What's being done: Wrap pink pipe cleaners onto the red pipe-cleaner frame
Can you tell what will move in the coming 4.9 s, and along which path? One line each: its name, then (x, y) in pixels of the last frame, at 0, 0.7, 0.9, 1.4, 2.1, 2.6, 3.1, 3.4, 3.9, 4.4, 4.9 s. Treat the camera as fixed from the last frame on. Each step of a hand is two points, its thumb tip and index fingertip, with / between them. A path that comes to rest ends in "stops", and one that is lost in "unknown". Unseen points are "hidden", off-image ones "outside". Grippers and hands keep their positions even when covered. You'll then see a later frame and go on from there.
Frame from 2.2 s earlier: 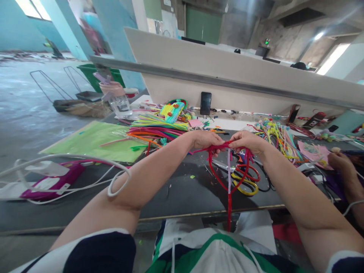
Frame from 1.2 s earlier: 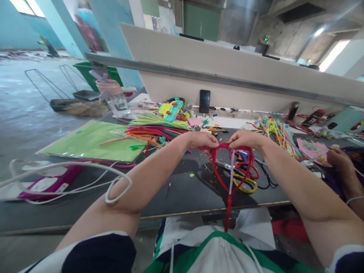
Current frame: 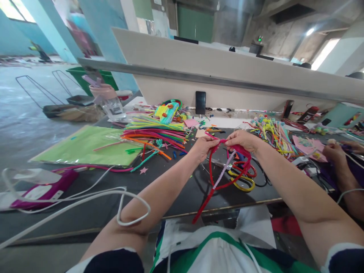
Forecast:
red pipe-cleaner frame with pink wrapping: (226, 166) (227, 168) (227, 168) (227, 169) (229, 170) (230, 172) (231, 173) (231, 174) (229, 173) (229, 173) (234, 175)
left hand: (221, 140)/(220, 141) (223, 145)/(222, 144) (222, 146)/(224, 145) (221, 143)/(221, 145) (221, 147)/(218, 151) (223, 148)/(218, 151) (219, 153)/(218, 153) stops
right hand: (224, 145)/(226, 144) (222, 145)/(225, 145) (222, 144)/(225, 145) (221, 145)/(223, 145) (222, 148)/(223, 147) (223, 149)/(224, 147) (222, 151)/(222, 149) (222, 151)/(221, 150) (220, 150)/(220, 149) (222, 150)/(220, 149) (224, 154)/(223, 153)

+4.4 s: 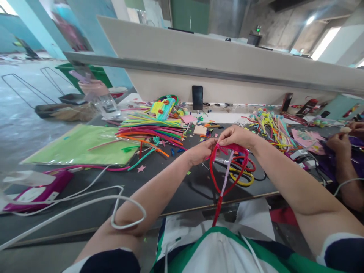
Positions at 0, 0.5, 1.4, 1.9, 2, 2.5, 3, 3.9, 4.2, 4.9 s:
red pipe-cleaner frame with pink wrapping: (228, 169) (233, 171) (231, 174) (229, 173) (230, 172) (231, 173) (232, 174) (228, 172) (209, 154) (211, 155)
right hand: (220, 146)/(218, 144) (223, 149)/(221, 149) (221, 152)/(219, 152) (219, 149)/(218, 149) (220, 150)/(219, 149) (221, 152)/(220, 151) (221, 152)/(221, 152) (218, 149)/(217, 149) (226, 126)/(219, 130) (225, 138)/(224, 139)

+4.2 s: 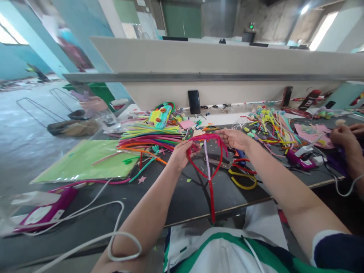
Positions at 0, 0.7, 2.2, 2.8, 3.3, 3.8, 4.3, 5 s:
red pipe-cleaner frame with pink wrapping: (207, 159) (209, 161) (211, 160) (210, 162) (215, 166) (216, 166) (218, 162) (215, 164)
left hand: (195, 142)/(196, 144) (193, 142)/(198, 146) (196, 144)/(195, 149) (198, 145)/(197, 150) (202, 148)/(203, 153) (200, 144)/(201, 145) (222, 166)/(219, 169) (202, 142)/(203, 143)
right hand: (222, 129)/(216, 133) (222, 142)/(222, 143) (220, 145)/(219, 147) (219, 145)/(220, 146) (218, 146)/(216, 146) (217, 146)/(217, 147) (219, 143)/(220, 144) (218, 142)/(217, 144)

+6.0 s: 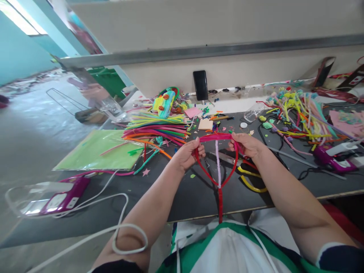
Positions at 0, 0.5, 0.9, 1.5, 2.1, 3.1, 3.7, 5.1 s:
red pipe-cleaner frame with pink wrapping: (218, 161) (231, 140) (255, 147) (260, 152) (259, 153) (230, 153) (224, 158) (226, 168)
left hand: (199, 138)/(199, 147) (205, 141)/(213, 143) (241, 197)/(245, 198) (243, 192)/(234, 191) (239, 190)/(234, 192) (197, 144)/(199, 143) (204, 143)/(208, 145) (222, 145)/(216, 150)
right hand: (231, 133)/(234, 142) (255, 116)/(253, 126) (258, 119)/(257, 126) (254, 122)/(251, 121) (254, 122)/(250, 120) (242, 126)/(242, 132) (233, 132)/(234, 137) (222, 144)/(224, 146)

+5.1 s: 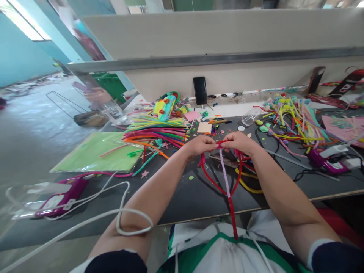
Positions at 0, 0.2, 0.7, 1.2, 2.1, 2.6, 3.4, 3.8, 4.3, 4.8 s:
red pipe-cleaner frame with pink wrapping: (224, 169) (224, 171) (221, 171) (223, 171) (223, 172) (224, 172) (220, 164) (222, 159) (218, 153) (219, 153)
left hand: (220, 146)/(215, 151) (220, 148)/(215, 152) (216, 148)/(211, 152) (215, 153)/(214, 153) (206, 151)/(210, 150) (206, 154)/(207, 158) (204, 143)/(204, 149) (204, 140)/(206, 145) (202, 138)/(204, 139) (202, 138)/(204, 139)
right hand: (220, 146)/(222, 148) (221, 148)/(225, 149) (219, 149)/(222, 150) (220, 149)/(222, 151) (229, 147)/(226, 149) (230, 146)/(227, 147) (232, 143)/(230, 144) (231, 140)/(231, 137) (232, 142)/(228, 136) (232, 137)/(228, 135)

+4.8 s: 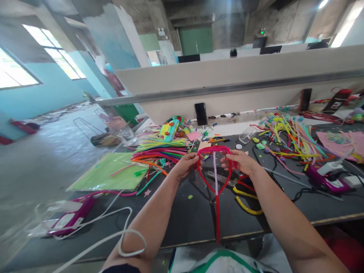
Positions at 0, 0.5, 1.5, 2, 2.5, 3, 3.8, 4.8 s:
red pipe-cleaner frame with pink wrapping: (216, 171) (215, 171) (218, 173) (216, 173) (209, 165) (211, 165) (203, 176) (205, 179)
left hand: (200, 157)/(202, 158) (199, 157)/(202, 156) (197, 158)/(204, 160) (199, 162)/(201, 162) (192, 158)/(195, 157) (194, 158)/(197, 158) (197, 156)/(200, 154) (201, 158)/(202, 159)
right hand: (226, 155)/(224, 154) (232, 147)/(223, 153) (225, 158)/(220, 156) (229, 151)/(224, 152) (228, 185)/(224, 163) (230, 180)/(227, 167) (203, 191)/(203, 188) (207, 200)/(207, 196)

